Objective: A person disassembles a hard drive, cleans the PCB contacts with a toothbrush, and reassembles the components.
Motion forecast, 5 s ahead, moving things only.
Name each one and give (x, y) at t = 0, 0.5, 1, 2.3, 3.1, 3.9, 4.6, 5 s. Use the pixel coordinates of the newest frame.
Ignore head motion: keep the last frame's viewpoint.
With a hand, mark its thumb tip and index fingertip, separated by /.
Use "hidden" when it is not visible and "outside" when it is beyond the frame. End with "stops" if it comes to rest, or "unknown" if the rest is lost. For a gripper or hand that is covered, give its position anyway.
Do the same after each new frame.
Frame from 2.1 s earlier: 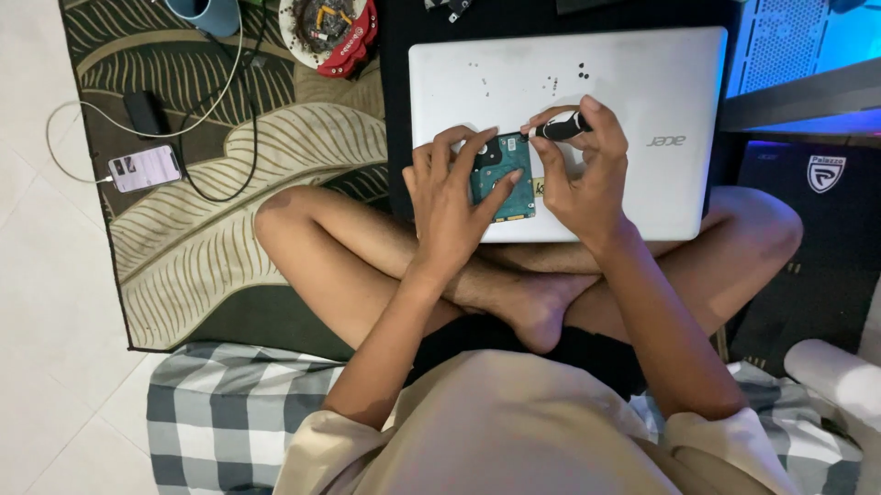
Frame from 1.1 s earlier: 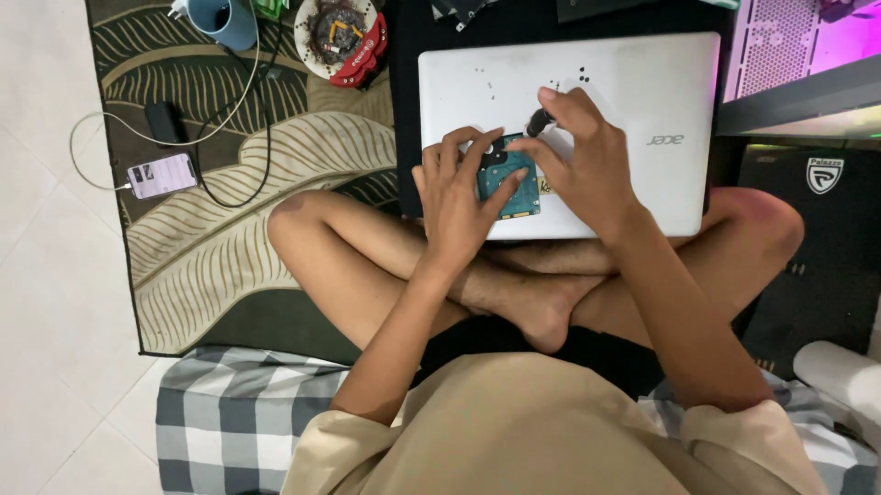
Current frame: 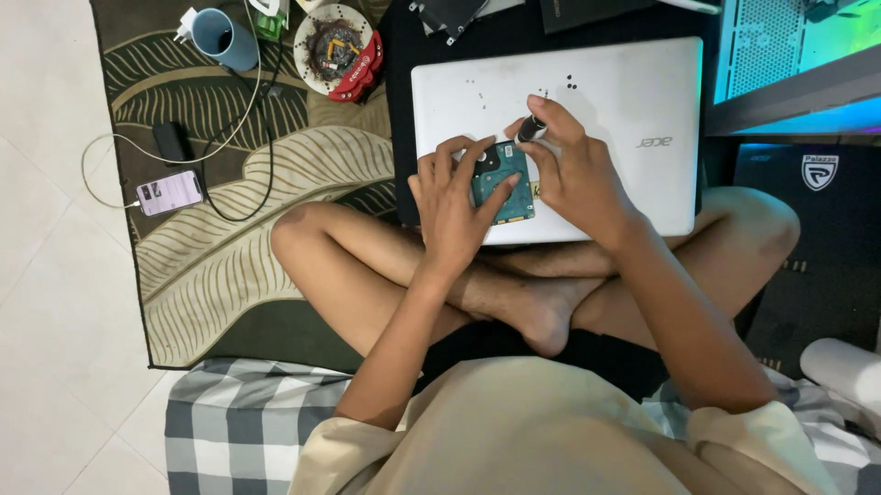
hard drive with green circuit board: (501, 183) (500, 181) (507, 181) (514, 170) (508, 171) stops
black and white screwdriver: (530, 128) (531, 129) (562, 119) (586, 130) (566, 167) (570, 148) (533, 118) (526, 118)
left hand: (515, 179)/(491, 140) (515, 178)/(492, 141) (520, 177)/(495, 140) (503, 181)/(493, 158) (495, 186)/(493, 182) (508, 190)/(492, 165) (524, 188)/(488, 134) (523, 187)/(489, 133)
right hand: (526, 141)/(537, 98) (527, 144)/(537, 108) (542, 136)/(588, 90) (552, 142)/(624, 95) (533, 174)/(605, 138) (539, 163)/(614, 111) (521, 131)/(546, 93) (512, 132)/(535, 95)

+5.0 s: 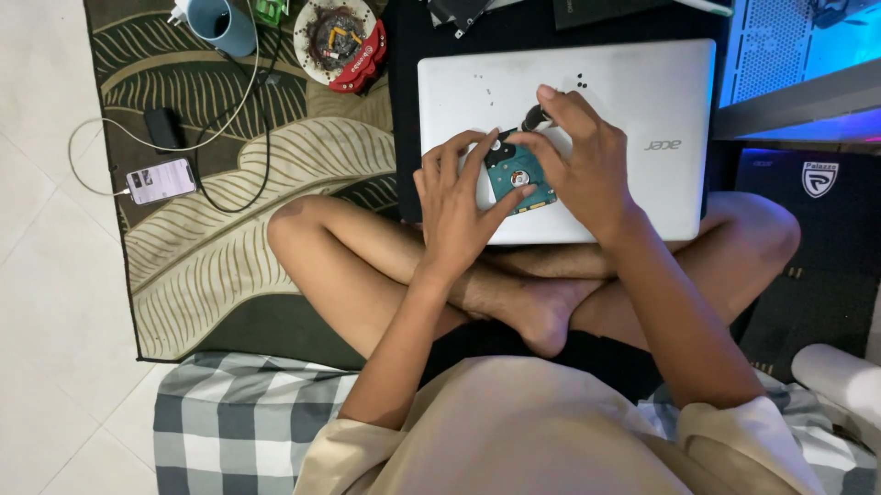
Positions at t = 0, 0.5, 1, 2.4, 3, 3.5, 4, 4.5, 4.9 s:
black and white screwdriver: (537, 117) (530, 112) (536, 115) (538, 116) (531, 117) (530, 116) (533, 115) (550, 125) (644, 98)
right hand: (521, 130)/(548, 93) (528, 130)/(540, 81) (519, 133)/(545, 90) (519, 133)/(551, 96) (525, 133)/(545, 94) (525, 133)/(537, 90) (525, 131)/(537, 92) (543, 135)/(564, 100) (610, 93)/(645, 81)

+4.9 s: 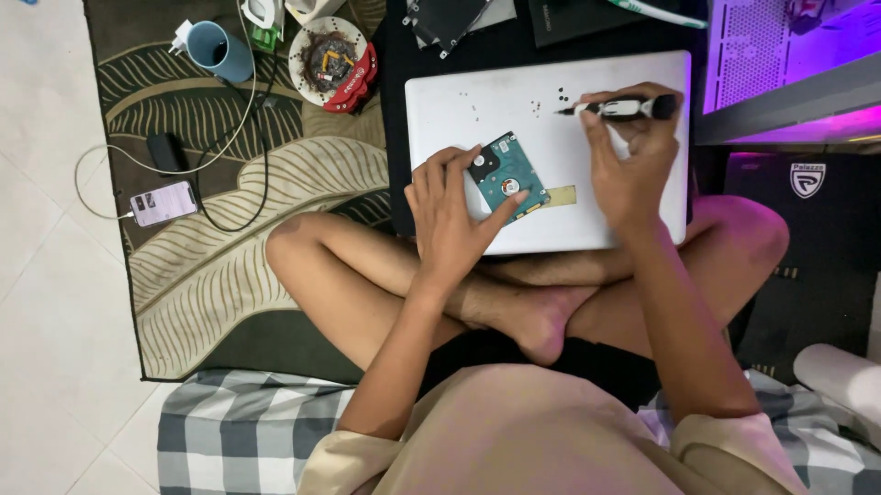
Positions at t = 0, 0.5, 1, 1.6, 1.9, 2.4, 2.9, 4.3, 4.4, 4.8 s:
black and white screwdriver: (618, 109) (604, 124) (571, 164) (559, 175) (535, 187) (575, 150) (562, 156) (548, 157) stops
left hand: (522, 193)/(477, 149) (508, 186)/(496, 159) (500, 188)/(499, 181) (503, 191)/(501, 187) (503, 192)/(500, 189) (521, 203)/(490, 151) stops
right hand: (586, 105)/(618, 92) (568, 129)/(605, 109) (539, 169)/(604, 130) (530, 183)/(587, 140) (519, 189)/(557, 144) (561, 162)/(612, 115) (549, 168)/(586, 127) (538, 171)/(554, 131) stops

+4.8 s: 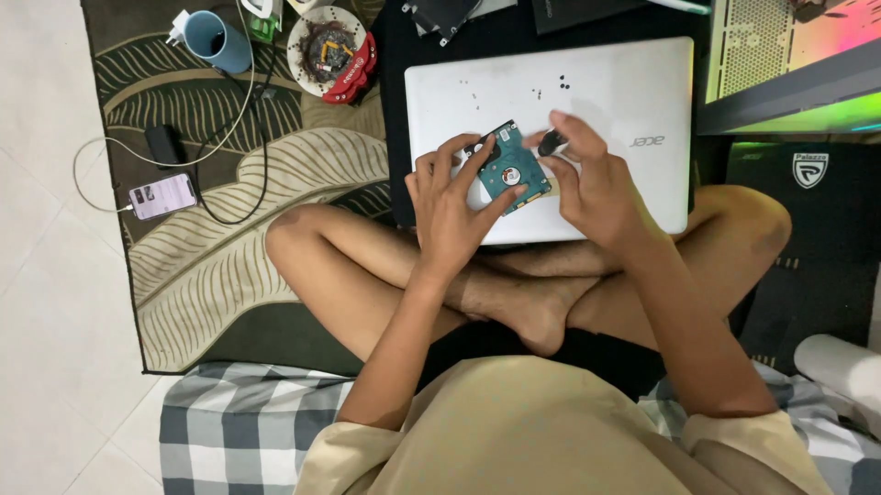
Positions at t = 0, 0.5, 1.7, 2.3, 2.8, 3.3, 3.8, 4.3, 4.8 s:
black and white screwdriver: (551, 143) (551, 142) (554, 144) (604, 105) (601, 111) (647, 141) (693, 140) (752, 159) (748, 281)
left hand: (524, 191)/(493, 140) (523, 191)/(494, 141) (523, 190)/(493, 140) (523, 181)/(484, 138) (517, 177)/(485, 138) (558, 174)/(547, 149) (586, 135)/(581, 134) (598, 170)/(597, 171) (588, 240)/(590, 244)
right hand: (544, 160)/(559, 115) (535, 161)/(560, 115) (544, 157)/(562, 117) (575, 103)/(589, 90) (570, 107)/(594, 91) (624, 140)/(652, 126) (672, 135)/(703, 126) (708, 161)/(825, 129) (679, 275)/(856, 304)

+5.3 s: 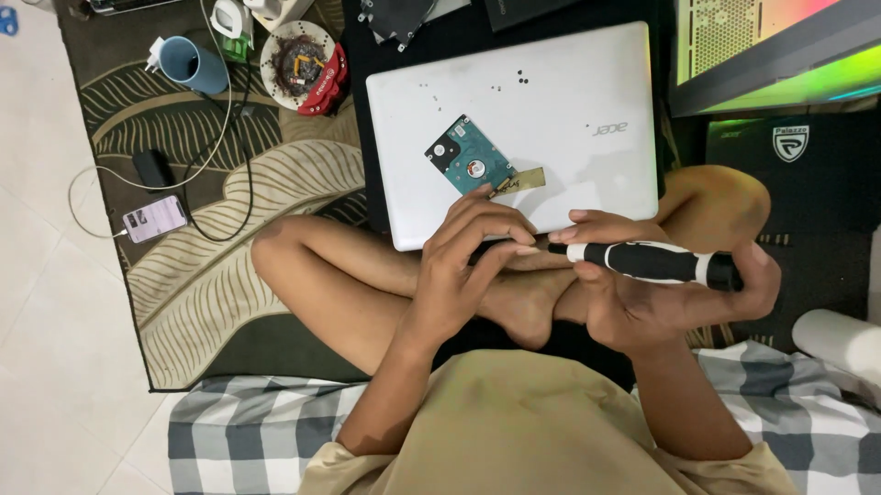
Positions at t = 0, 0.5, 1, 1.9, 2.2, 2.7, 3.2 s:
black and white screwdriver: (640, 260) (629, 254) (566, 153) (538, 159) (531, 164) stops
left hand: (519, 238)/(527, 241) (525, 238)/(525, 227) (479, 187)/(463, 146) (476, 188)/(458, 146) (477, 187)/(457, 148) (479, 190)/(462, 157) (479, 190)/(465, 163)
right hand: (596, 252)/(719, 266) (617, 244)/(714, 247) (549, 169)/(604, 118) (526, 173)/(553, 132) (522, 178)/(542, 138) (514, 175)/(535, 128) (514, 179)/(525, 139)

